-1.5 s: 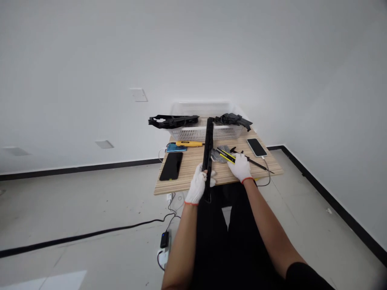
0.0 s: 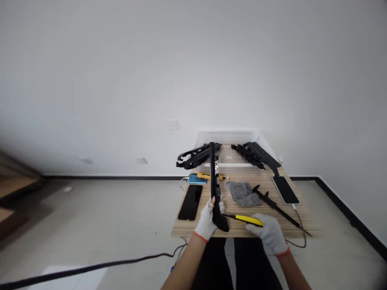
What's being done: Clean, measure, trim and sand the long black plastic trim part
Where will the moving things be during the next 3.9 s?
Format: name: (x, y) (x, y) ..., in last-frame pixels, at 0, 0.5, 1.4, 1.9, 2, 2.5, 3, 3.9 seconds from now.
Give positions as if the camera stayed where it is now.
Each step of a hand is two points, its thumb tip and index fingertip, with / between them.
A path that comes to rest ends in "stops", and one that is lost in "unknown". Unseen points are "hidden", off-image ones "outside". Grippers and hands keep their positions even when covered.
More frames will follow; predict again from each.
long black plastic trim part: (215, 187) (217, 182) (223, 189) (218, 186) (219, 186) (220, 184) (220, 184) (225, 175)
yellow and black utility knife: (246, 219) (248, 222) (251, 202) (246, 215) (246, 215) (246, 215) (246, 215) (260, 203)
left hand: (216, 197)/(220, 198) (217, 196)/(218, 197) (226, 225)/(221, 206) (222, 223)/(217, 207) (223, 224)/(218, 207) (222, 225)/(219, 209) (224, 225)/(219, 210) (232, 219)/(222, 196)
right hand: (246, 225)/(249, 223) (252, 217)/(253, 224) (257, 205)/(254, 207) (276, 189)/(291, 186) (274, 188)/(289, 185) (280, 182)/(286, 186) (291, 182)/(286, 184) (259, 207)/(254, 201)

